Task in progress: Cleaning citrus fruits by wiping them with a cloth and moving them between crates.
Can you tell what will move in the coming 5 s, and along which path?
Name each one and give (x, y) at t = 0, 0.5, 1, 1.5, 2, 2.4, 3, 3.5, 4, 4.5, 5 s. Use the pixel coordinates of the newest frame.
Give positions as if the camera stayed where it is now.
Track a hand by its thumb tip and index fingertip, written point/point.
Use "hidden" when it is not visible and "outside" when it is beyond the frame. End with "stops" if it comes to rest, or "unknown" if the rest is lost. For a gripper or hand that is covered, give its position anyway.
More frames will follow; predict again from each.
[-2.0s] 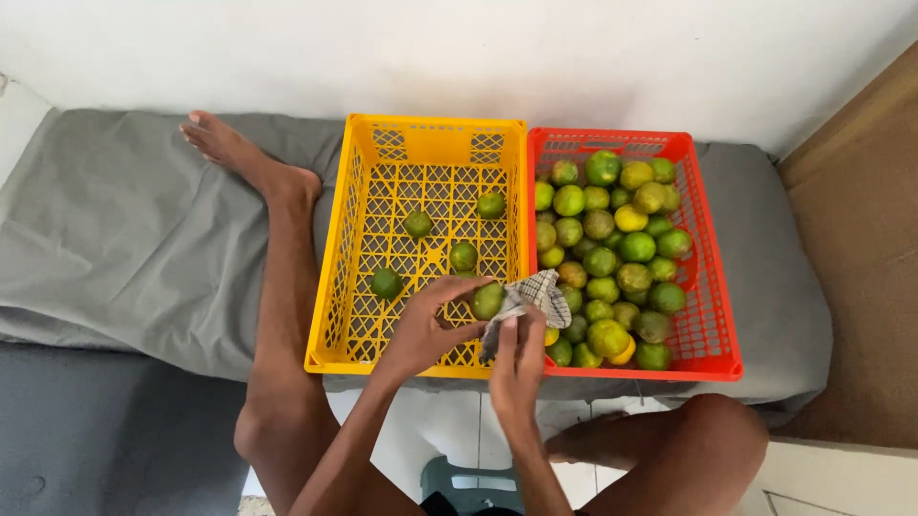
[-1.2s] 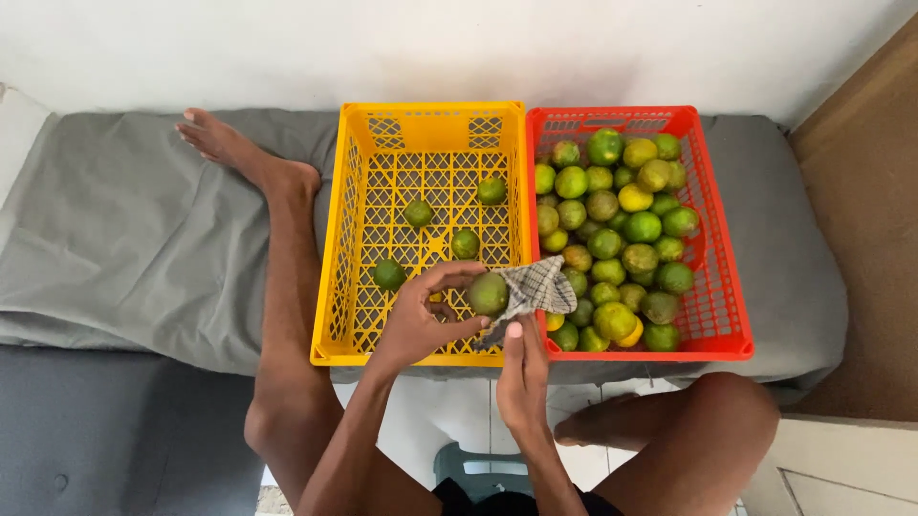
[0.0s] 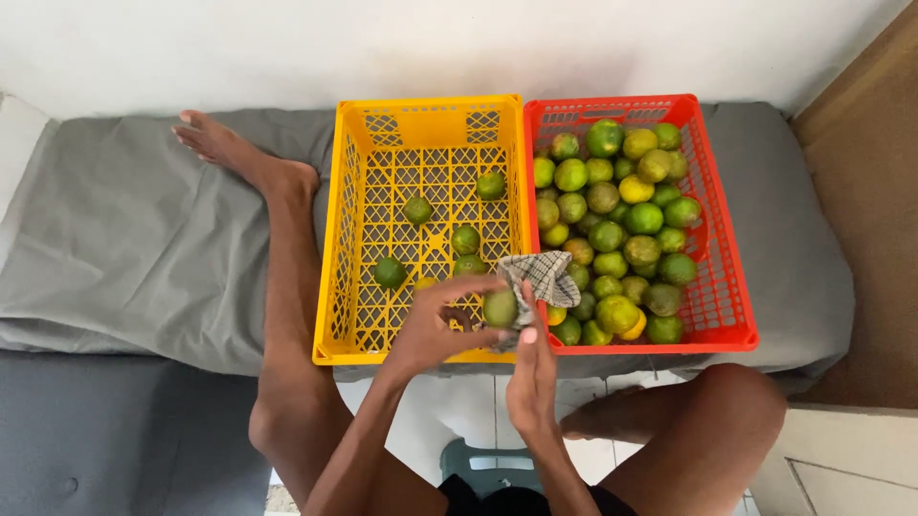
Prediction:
green citrus fruit: (501, 308) (513, 333) (502, 303) (502, 306) (511, 343) (513, 336) (500, 304) (513, 333) (517, 324) (493, 293) hidden
left hand: (502, 340)/(506, 283) (510, 365)/(517, 306) (506, 336)/(504, 281) (499, 337)/(501, 283) (505, 373)/(512, 318) (512, 366)/(518, 315) (498, 339)/(500, 282) (507, 363)/(515, 308) (510, 357)/(511, 301) (495, 327)/(488, 270) (492, 347)/(497, 294)
right hand: (529, 332)/(525, 287) (545, 325)/(519, 287) (525, 328)/(525, 288) (520, 331)/(526, 290) (528, 330)/(516, 294) (535, 329)/(520, 294) (520, 338)/(521, 292) (536, 328)/(526, 286) (554, 325)/(527, 308) (522, 342)/(511, 305) (511, 335)/(506, 293)

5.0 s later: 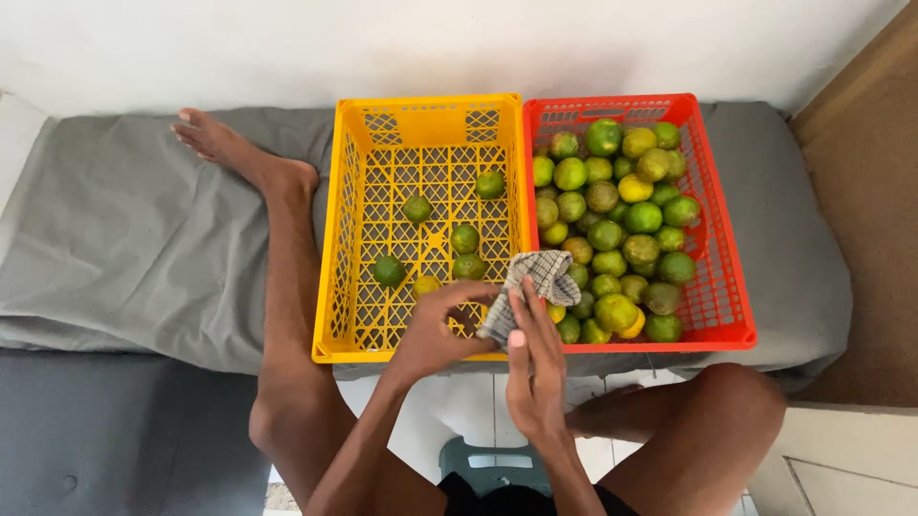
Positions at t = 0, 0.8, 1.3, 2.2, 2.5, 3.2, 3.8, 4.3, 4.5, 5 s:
green citrus fruit: hidden hidden (506, 311) (495, 298) (492, 294) (507, 313) stops
checkered cloth: (534, 287) (539, 284) (535, 284) (516, 298) (531, 300) (540, 298) (521, 292) (538, 292) (526, 295) (534, 293)
left hand: (494, 347)/(500, 293) (502, 364)/(511, 311) (506, 346)/(506, 287) (485, 340)/(491, 283) (494, 331)/(493, 273) (508, 347)/(513, 289) (498, 346)/(495, 296) (505, 350)/(504, 294) (497, 338)/(500, 281) (499, 347)/(504, 298)
right hand: (514, 335)/(508, 292) (520, 328)/(517, 288) (529, 323)/(528, 283) (505, 333)/(508, 288) (517, 329)/(519, 288) (539, 319)/(533, 288) (518, 326)/(522, 282) (534, 315)/(514, 280) (514, 325)/(518, 283) (513, 319)/(513, 280)

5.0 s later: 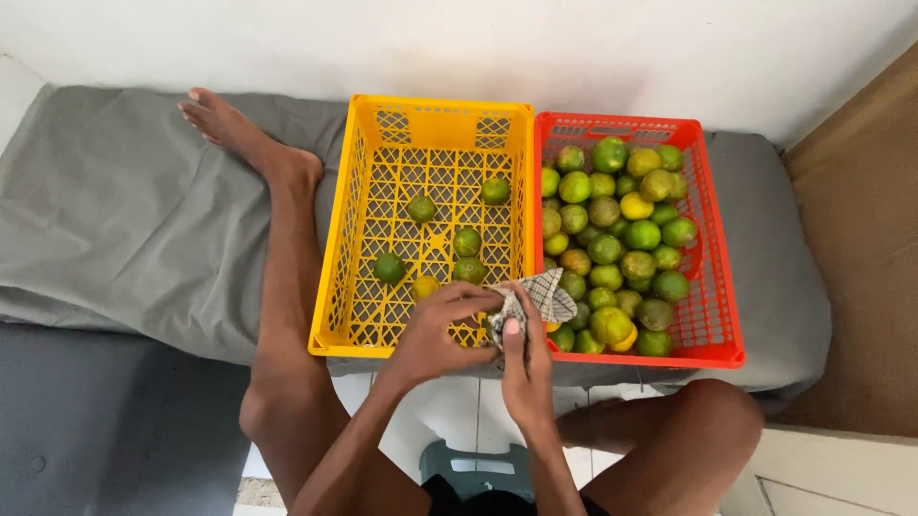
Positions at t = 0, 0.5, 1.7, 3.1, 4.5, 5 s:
green citrus fruit: (503, 320) (505, 319) (510, 319) (488, 294) hidden (502, 319)
left hand: (495, 351)/(503, 304) (501, 349)/(504, 295) (508, 350)/(507, 297) (489, 325)/(483, 273) (483, 329)/(485, 275) (495, 352)/(501, 297)
right hand: (510, 325)/(512, 287) (538, 327)/(519, 304) (534, 337)/(526, 294) (509, 336)/(514, 297) (516, 340)/(500, 306) (525, 334)/(530, 304)

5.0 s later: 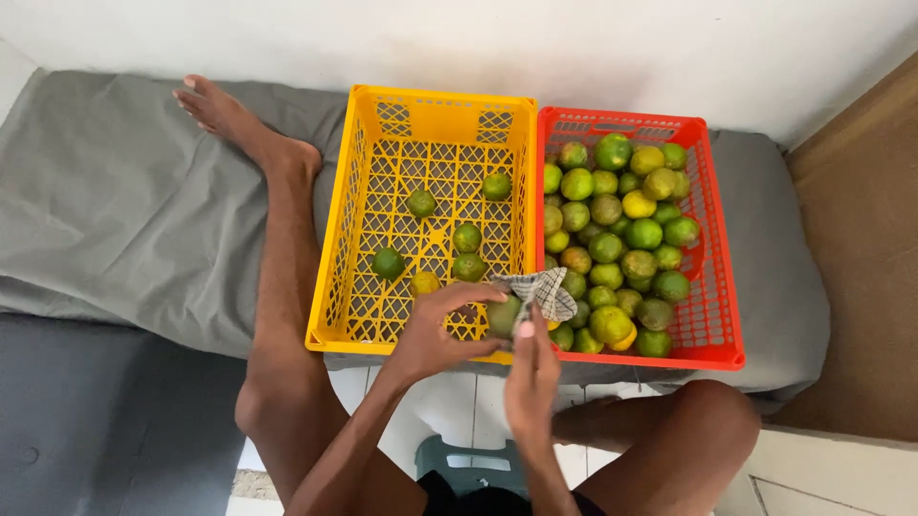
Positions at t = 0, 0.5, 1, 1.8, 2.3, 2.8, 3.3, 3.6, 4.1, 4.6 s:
green citrus fruit: (505, 317) (498, 304) (498, 300) (505, 310) (507, 327) (510, 344) (510, 326) (507, 323) (503, 318) (496, 312)
left hand: (497, 350)/(504, 295) (496, 333)/(494, 279) (497, 331)/(494, 279) (501, 344)/(504, 293) (495, 347)/(502, 290) (505, 366)/(512, 315) (508, 359)/(511, 302) (497, 365)/(507, 316) (504, 351)/(503, 296) (502, 356)/(497, 298)
right hand: (526, 333)/(532, 302) (525, 339)/(525, 295) (525, 339)/(528, 335) (529, 329)/(532, 293) (515, 334)/(528, 291) stops

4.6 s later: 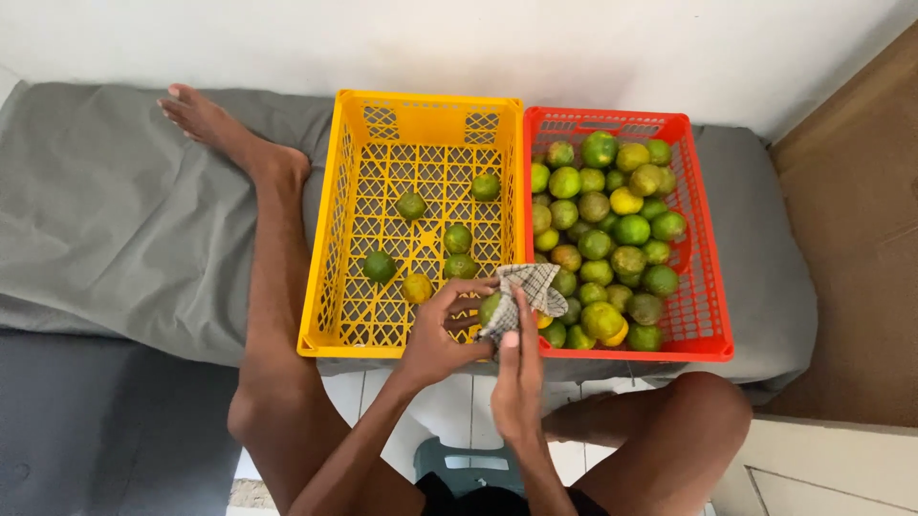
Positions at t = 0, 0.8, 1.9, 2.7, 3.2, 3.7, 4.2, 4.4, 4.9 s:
green citrus fruit: (491, 310) (496, 306) (504, 328) (495, 323) (516, 341) (529, 362) (507, 335) stops
checkered cloth: (522, 294) (526, 290) (527, 286) (538, 308) (558, 335) (554, 332) (552, 333) (552, 340) (548, 318)
left hand: (497, 353)/(491, 296) (500, 340)/(491, 292) (503, 358)/(507, 306) (513, 349)/(492, 300) (533, 362)/(517, 315) (541, 376)/(518, 316) (521, 356)/(499, 303) (525, 365)/(505, 313) (523, 357)/(504, 307)
right hand: (511, 336)/(517, 292) (516, 330)/(520, 290) (528, 321)/(519, 286) (522, 323)/(510, 284) (551, 359)/(540, 302) (560, 345)/(535, 298) (546, 345)/(521, 301) (545, 365)/(527, 308) (548, 332)/(519, 292)

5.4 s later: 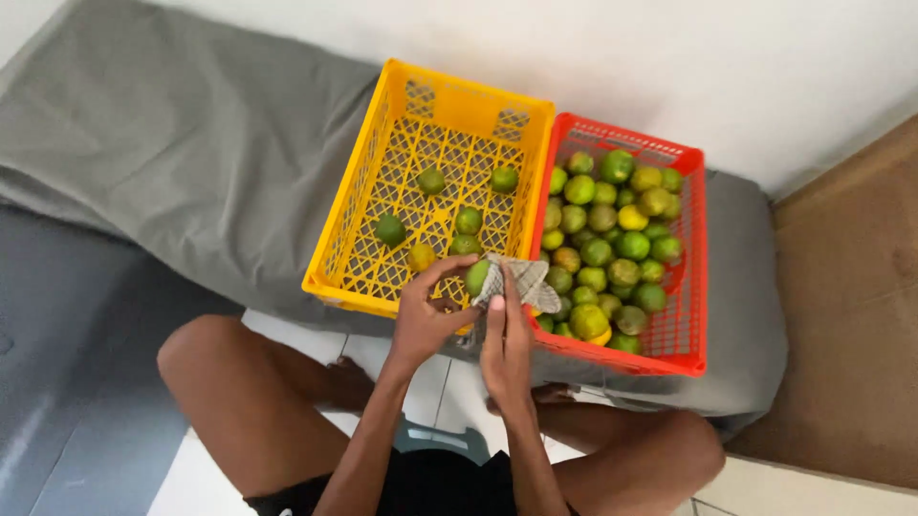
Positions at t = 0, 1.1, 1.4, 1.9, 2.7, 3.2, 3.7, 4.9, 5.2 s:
checkered cloth: (516, 284) (513, 275) (514, 278) (502, 269) (500, 280) (506, 272) (516, 269) stops
right hand: (496, 301)/(499, 266) (485, 294)/(484, 261) (505, 282)/(484, 258) (478, 282)/(477, 249) (484, 301)/(477, 264) (491, 287)/(487, 250) (512, 269)/(503, 248) (487, 298)/(489, 267) (510, 286)/(496, 268)

